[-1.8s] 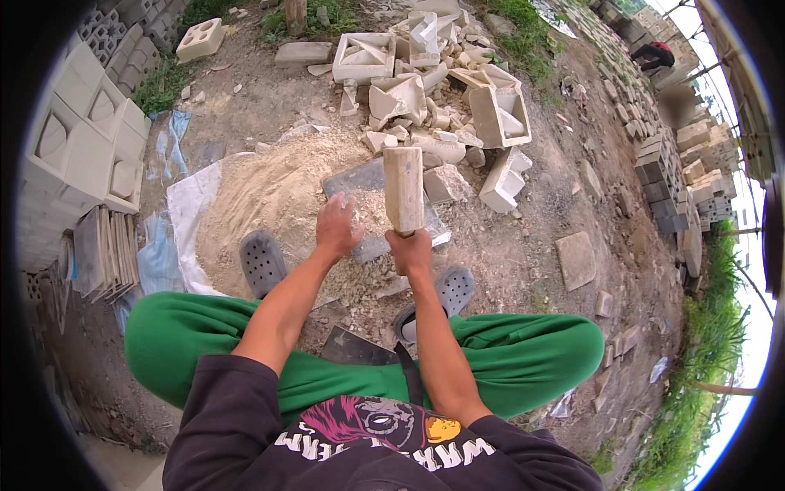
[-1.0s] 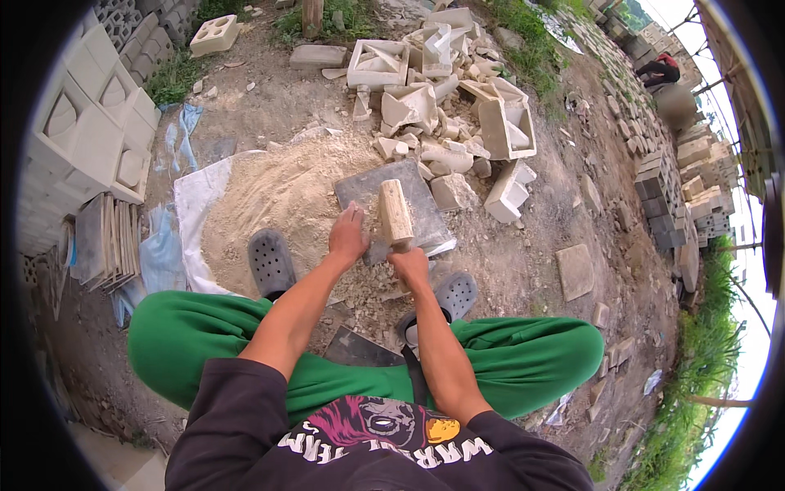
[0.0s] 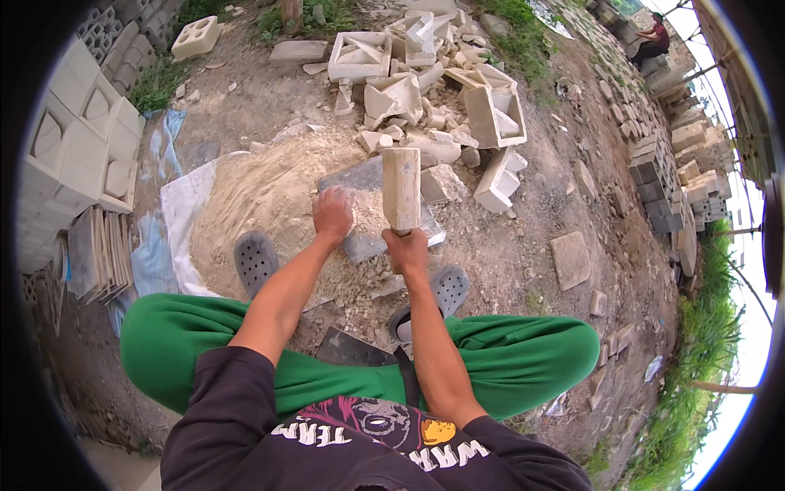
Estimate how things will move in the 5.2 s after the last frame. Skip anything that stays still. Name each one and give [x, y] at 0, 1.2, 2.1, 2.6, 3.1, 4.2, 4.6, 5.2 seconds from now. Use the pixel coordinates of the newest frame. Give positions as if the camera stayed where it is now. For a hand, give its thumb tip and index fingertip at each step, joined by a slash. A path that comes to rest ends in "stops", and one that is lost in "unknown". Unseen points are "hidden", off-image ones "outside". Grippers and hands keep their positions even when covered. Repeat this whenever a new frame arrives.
wooden mallet: [401, 194] [415, 209] [389, 211] [413, 171] [408, 178] [384, 208] [382, 209] [417, 216]
left hand: [349, 202]/[348, 190] [362, 211]/[363, 205] [359, 227]/[346, 202] [353, 230]/[343, 206] [353, 228]/[346, 207] [352, 227]/[345, 209] [354, 227]/[348, 208] [360, 223]/[351, 206]
right hand: [385, 234]/[392, 235] [399, 246]/[404, 252] [381, 252]/[385, 253] [386, 212]/[396, 207] [396, 218]/[403, 216] [375, 246]/[384, 244] [378, 247]/[387, 251] [396, 250]/[403, 254]

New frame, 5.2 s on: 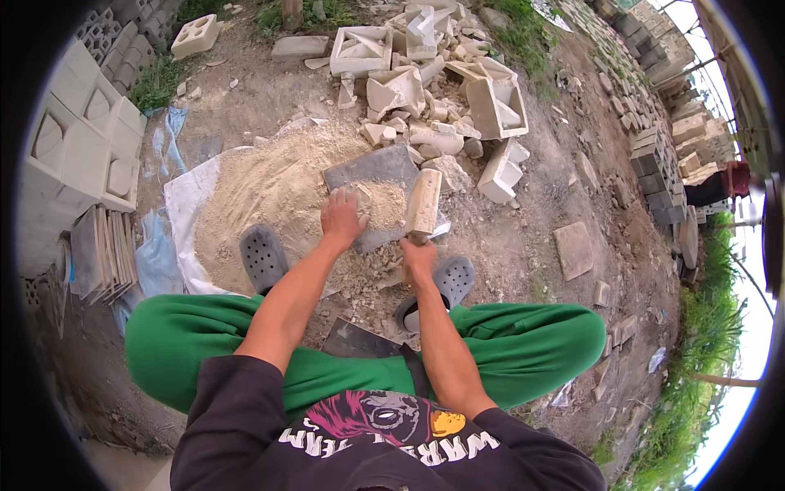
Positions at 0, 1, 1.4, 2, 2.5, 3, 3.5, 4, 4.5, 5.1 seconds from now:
wooden mallet: [423, 207] [426, 189] [394, 202] [395, 199] [432, 192] [399, 182] [392, 196] [391, 199] [420, 200] [416, 196]
left hand: [367, 215]/[357, 198] [369, 200]/[368, 186] [363, 212]/[358, 195] [360, 212]/[357, 199] [360, 213]/[354, 199] [359, 213]/[355, 200] [357, 213]/[354, 200] [358, 211]/[354, 196] [354, 197]/[351, 174] [363, 195]/[366, 183]
right hand: [403, 242]/[410, 245] [409, 227]/[412, 230] [388, 240]/[397, 239] [384, 240]/[391, 242] [420, 230]/[425, 234] [398, 226]/[406, 224] [385, 234]/[392, 235] [381, 239]/[389, 240] [402, 235]/[408, 241] [402, 233]/[409, 237]

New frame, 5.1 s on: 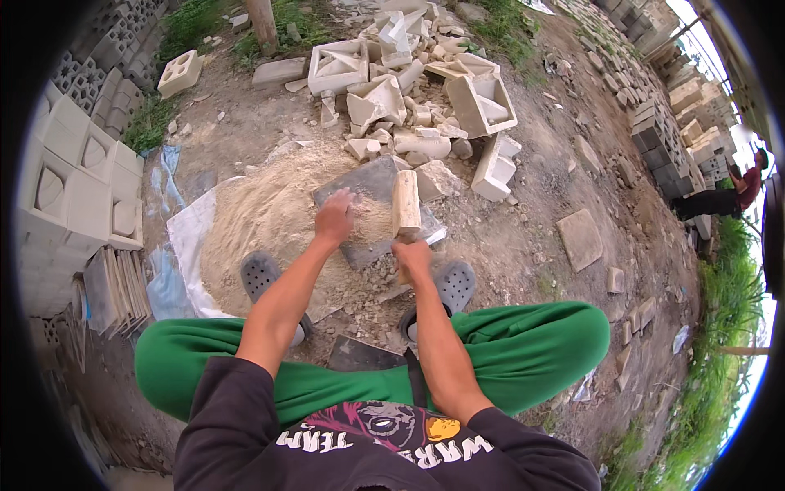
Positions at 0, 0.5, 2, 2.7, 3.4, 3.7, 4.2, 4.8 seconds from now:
wooden mallet: [407, 207] [391, 210] [417, 215] [381, 207] [419, 211] [388, 212] [384, 211] [380, 212]
left hand: [354, 213]/[357, 200] [348, 225]/[342, 209] [380, 246]/[369, 218] [349, 232]/[341, 214] stops
right hand: [397, 245]/[405, 249] [380, 246]/[388, 248] [399, 248]/[407, 249] [379, 249]/[390, 250] [404, 248]/[417, 249] [383, 249]/[394, 250] [379, 244]/[388, 245] [381, 252]/[390, 253]

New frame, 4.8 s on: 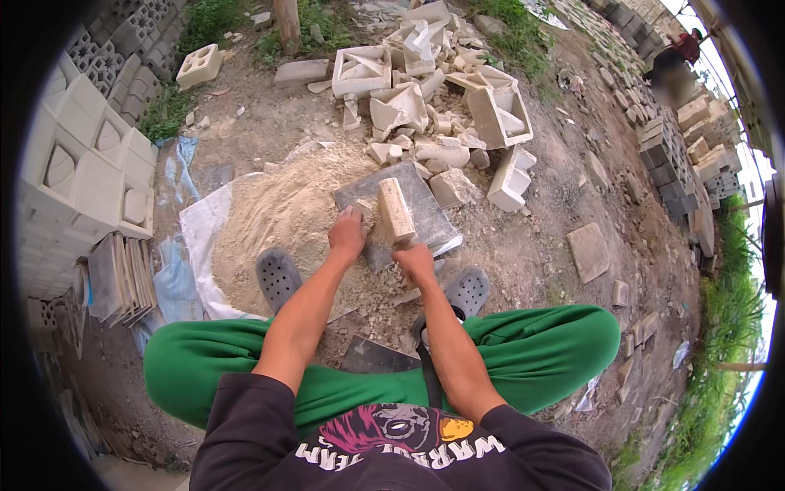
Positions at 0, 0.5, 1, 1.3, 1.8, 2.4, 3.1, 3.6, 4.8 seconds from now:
wooden mallet: [396, 215] [426, 211] [397, 212] [408, 199] [414, 206] [421, 174] [410, 194] [425, 185] [398, 204]
left hand: [366, 229]/[358, 217] [378, 227]/[374, 207] [376, 232]/[371, 217] [375, 235]/[368, 218] [370, 228]/[367, 210] [376, 220]/[364, 202] [375, 224]/[363, 206] [370, 222]/[358, 217] [375, 222]/[361, 219]
right hand: [396, 255]/[404, 256] [412, 250]/[423, 251] [395, 252]/[405, 252] [392, 236]/[401, 235] [401, 247]/[410, 248] [409, 219]/[417, 217] [397, 234]/[403, 233] [402, 222]/[409, 219] [397, 240]/[406, 238]

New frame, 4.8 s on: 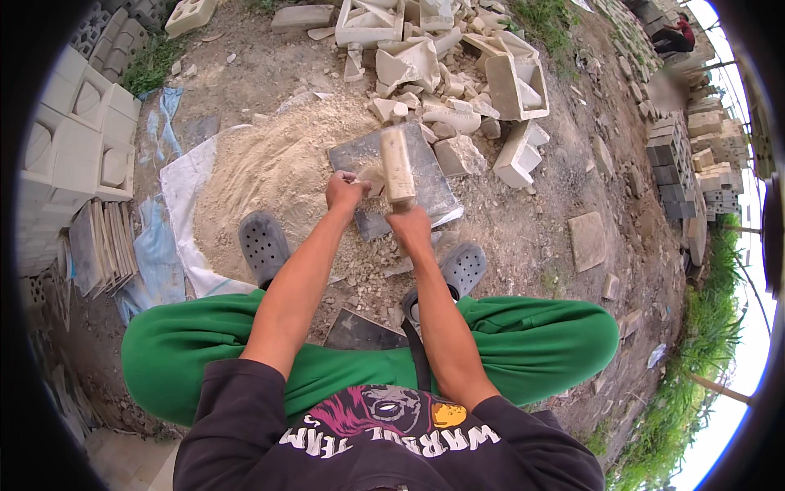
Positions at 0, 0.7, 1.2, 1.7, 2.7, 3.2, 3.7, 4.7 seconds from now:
wooden mallet: [397, 168] [399, 173] [398, 175] [422, 185] [428, 170] [399, 172] [399, 175] [433, 181]
left hand: [371, 185]/[355, 180] [365, 185]/[349, 179] [361, 184]/[345, 177] [371, 252]/[350, 248] [363, 200]/[363, 179] [360, 192]/[360, 182] [364, 190]/[362, 186] [375, 198]/[368, 177]
right hand: [394, 208]/[403, 206] [393, 219]/[399, 223] [392, 218]/[399, 223] [402, 222]/[406, 227] [410, 215]/[417, 219] [392, 215]/[397, 218] [395, 215]/[402, 217] [420, 219]/[425, 223]

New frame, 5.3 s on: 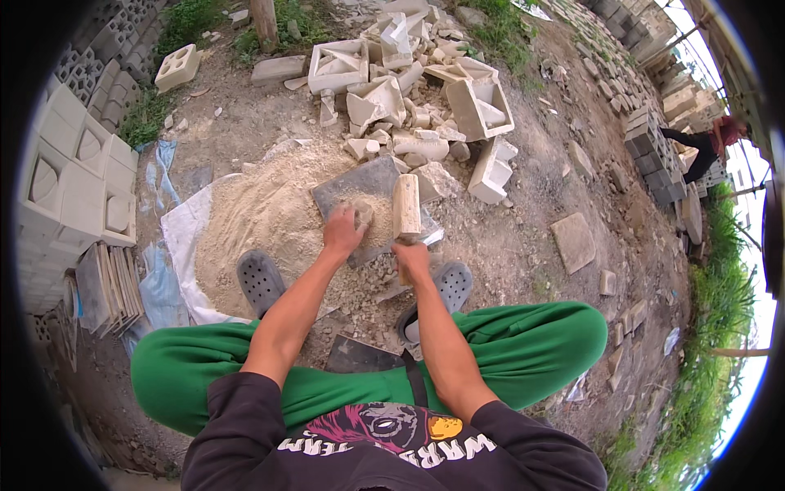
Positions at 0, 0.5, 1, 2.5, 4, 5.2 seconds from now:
wooden mallet: [407, 211] [398, 171] [405, 168] [387, 198] [396, 191] [408, 207]
small beige concrete chunk: [361, 214] [355, 215] [356, 215] [355, 214] [356, 215] [339, 216]
left hand: [365, 226]/[355, 215] [358, 231]/[355, 218] [356, 231]/[357, 216] [354, 228]/[350, 220] [356, 227]/[354, 221] [344, 227]/[336, 215]
right hand: [395, 248]/[401, 252] [382, 215]/[390, 213] [388, 211]/[395, 211] [380, 236]/[386, 240] [381, 225]/[389, 225] [395, 243]/[405, 246]

